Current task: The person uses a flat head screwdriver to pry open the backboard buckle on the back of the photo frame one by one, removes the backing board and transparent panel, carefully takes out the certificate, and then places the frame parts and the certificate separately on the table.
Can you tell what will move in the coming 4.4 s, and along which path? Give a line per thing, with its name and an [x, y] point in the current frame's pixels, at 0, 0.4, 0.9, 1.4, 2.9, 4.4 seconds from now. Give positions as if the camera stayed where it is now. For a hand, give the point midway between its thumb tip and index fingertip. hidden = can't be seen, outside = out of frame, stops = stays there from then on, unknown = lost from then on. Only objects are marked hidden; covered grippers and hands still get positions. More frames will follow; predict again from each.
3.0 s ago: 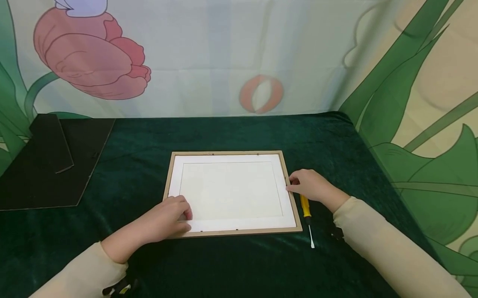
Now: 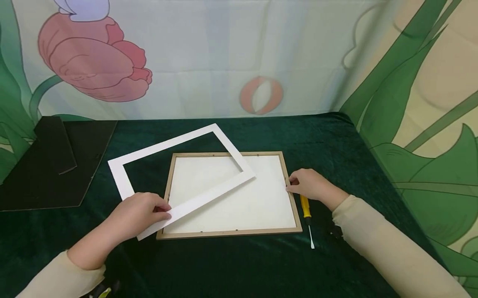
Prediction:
white mat border: [183, 175] [168, 161] [152, 155] [140, 157] [137, 159] [137, 161]
left hand: [177, 210] [179, 195] [177, 184] [172, 178] [170, 178] [182, 219]
right hand: [284, 184] [284, 183] [285, 183] [286, 183] [293, 186] [275, 208]

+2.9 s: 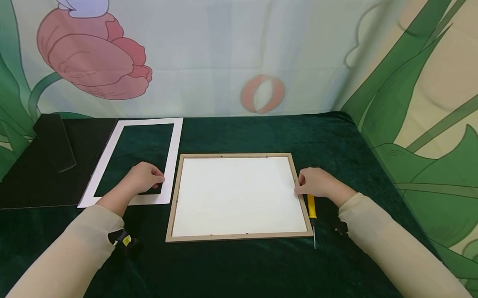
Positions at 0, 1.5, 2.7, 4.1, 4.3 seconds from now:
red-bordered certificate: [238, 195] [235, 193] [234, 192] [234, 191] [234, 183]
left hand: [170, 177] [182, 218] stops
right hand: [294, 186] [276, 208] [275, 203] [283, 198] [289, 190]

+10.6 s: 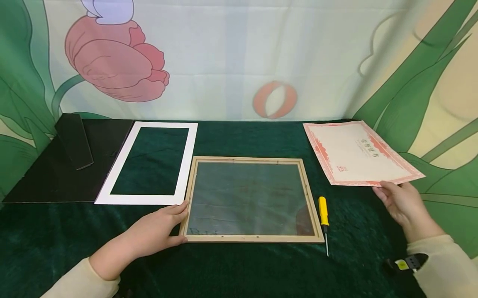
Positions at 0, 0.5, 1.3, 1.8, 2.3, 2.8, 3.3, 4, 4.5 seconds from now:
red-bordered certificate: [357, 154] [351, 158] stops
right hand: [374, 171] [364, 173] [374, 175] [393, 176] [361, 172] [306, 202] [294, 217] stops

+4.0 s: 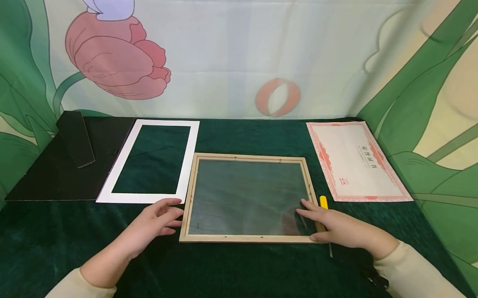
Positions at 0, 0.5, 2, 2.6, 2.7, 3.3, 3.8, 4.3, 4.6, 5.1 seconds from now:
transparent panel: [252, 195] [250, 192] [250, 188] [250, 191] [249, 191] [243, 192] [231, 192] [226, 196] [238, 193] [260, 182]
left hand: [188, 200] [199, 201] [201, 191] [201, 204] [200, 204] [194, 202] [179, 202] [170, 207] [178, 204] [194, 201]
right hand: [297, 219] [298, 216] [298, 216] [298, 216] [299, 216] [298, 216] [299, 206] [298, 199] [298, 197] [317, 192]

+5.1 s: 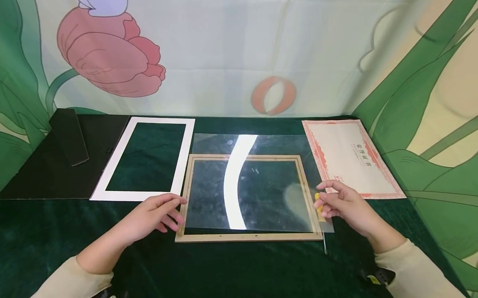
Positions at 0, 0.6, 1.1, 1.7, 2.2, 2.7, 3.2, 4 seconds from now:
transparent panel: [255, 180] [288, 164] [302, 157] [319, 150] [307, 150] [282, 156] [280, 152] [275, 155]
wooden photo frame: [247, 196] [246, 195] [247, 188] [216, 181] [171, 168] [175, 168] [179, 168] hidden
left hand: [189, 199] [188, 210] [193, 197] [159, 197] [117, 196] stops
right hand: [312, 190] [330, 184] [336, 179] [343, 177] [328, 179] [302, 177] [277, 180] unknown

